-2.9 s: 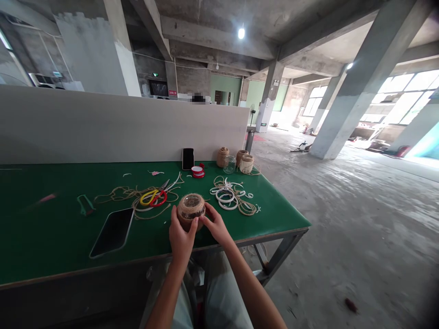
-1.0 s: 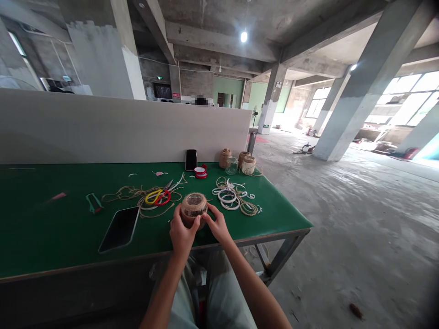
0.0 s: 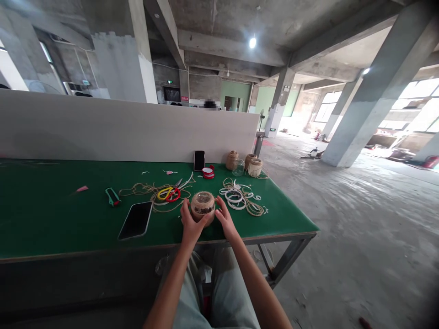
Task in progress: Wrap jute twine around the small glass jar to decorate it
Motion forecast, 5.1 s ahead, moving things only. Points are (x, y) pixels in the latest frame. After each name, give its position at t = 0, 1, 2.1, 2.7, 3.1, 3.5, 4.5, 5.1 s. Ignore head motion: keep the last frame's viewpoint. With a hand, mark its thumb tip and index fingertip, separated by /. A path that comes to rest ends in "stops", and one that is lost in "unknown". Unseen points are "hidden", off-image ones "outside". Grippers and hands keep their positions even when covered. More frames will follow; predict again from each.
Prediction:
twine-wrapped glass jar: (203, 207) (207, 208) (211, 207) stops
left hand: (207, 212)/(186, 197) (194, 209)/(197, 205) (203, 208)/(203, 209) (202, 207)/(202, 209) (202, 204)/(202, 191) (203, 205)/(211, 198) (220, 196)/(220, 199) (192, 179)/(198, 171)
right hand: (216, 210)/(217, 197) (207, 220)/(216, 197) stops

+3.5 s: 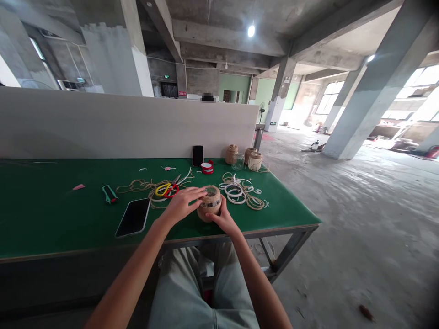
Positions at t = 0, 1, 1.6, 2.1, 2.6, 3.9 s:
left hand: (202, 200)/(209, 192) (220, 190)/(220, 194) (189, 173)/(195, 165) (185, 202)/(187, 204) (201, 209)/(208, 212) (155, 188)/(153, 188)
right hand: (207, 214)/(216, 192) (208, 214)/(218, 190) (205, 216)/(222, 192) (215, 210)/(228, 191) (200, 230)/(202, 211) (253, 193)/(251, 187)

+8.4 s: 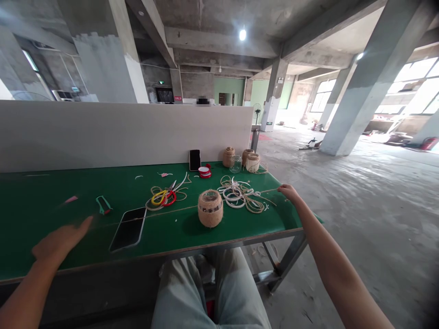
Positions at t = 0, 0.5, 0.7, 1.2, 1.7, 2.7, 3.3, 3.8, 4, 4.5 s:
red and yellow scissors: (165, 196) (165, 196) (165, 196) (165, 196) (165, 196) (171, 193) (171, 187) (189, 192) (190, 192) (196, 191)
long strand of jute twine: (175, 210) (175, 210) (175, 214) (175, 219) (169, 221) (177, 217) stops
left hand: (94, 224)/(79, 235) (75, 221)/(60, 233) unknown
right hand: (277, 186)/(277, 186) (274, 187)/(274, 187) (273, 186)/(273, 186) (255, 180)/(251, 176) (223, 194)/(216, 182) (227, 184)/(226, 190) (234, 180)/(236, 171) (230, 172)/(231, 161) (229, 171)/(227, 158) (228, 170)/(224, 157)

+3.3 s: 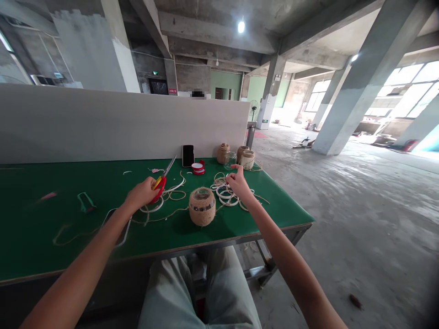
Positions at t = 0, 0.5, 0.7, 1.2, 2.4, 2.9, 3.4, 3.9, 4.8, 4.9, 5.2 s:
red and yellow scissors: (160, 184) (179, 190) (180, 190) (187, 188) (148, 198) stops
short piece of jute twine: hidden hidden hidden hidden (247, 175) (238, 180) (218, 171) (202, 179) (192, 178) (192, 179) (196, 185)
left hand: (161, 188)/(157, 186) (173, 196)/(170, 191) (171, 194)/(171, 191) (179, 189)/(182, 186) (154, 198)/(144, 203) (132, 180)/(137, 176) (169, 169)/(169, 168) (199, 171)/(199, 176) (189, 179)/(190, 185) (191, 180)/(191, 186) (194, 185)/(193, 190)
right hand: (228, 177)/(230, 168) (224, 169)/(225, 157) (222, 168)/(221, 154) (221, 167)/(217, 153) (251, 174)/(254, 167) (239, 174)/(242, 168) (217, 163)/(221, 157) (205, 166)/(211, 161) (215, 178)/(214, 179) stops

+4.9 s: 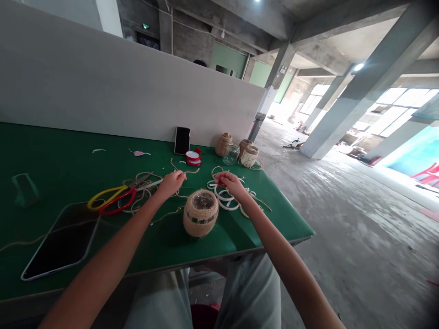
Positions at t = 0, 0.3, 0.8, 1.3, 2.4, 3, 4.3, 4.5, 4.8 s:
thin white tape roll: (146, 191) (146, 191) (146, 191) (135, 190) (173, 185) (183, 192) (189, 199) (185, 212) (176, 222)
short piece of jute twine: (186, 172) (189, 179) (186, 181) stops
left hand: (186, 175)/(185, 182) (189, 181)/(187, 187) (168, 181)/(161, 190) (143, 185)/(139, 193) (156, 177)/(159, 183) (161, 180)/(160, 191) (171, 192)/(184, 198) (170, 205)/(181, 211) (154, 209)/(164, 222)
right hand: (219, 177)/(217, 178) (218, 176)/(215, 177) (223, 181)/(218, 182) (230, 180)/(224, 180) (235, 193)/(228, 191) (204, 197)/(196, 196) (201, 204)/(196, 209) (195, 212)/(190, 219) (196, 224)/(183, 234)

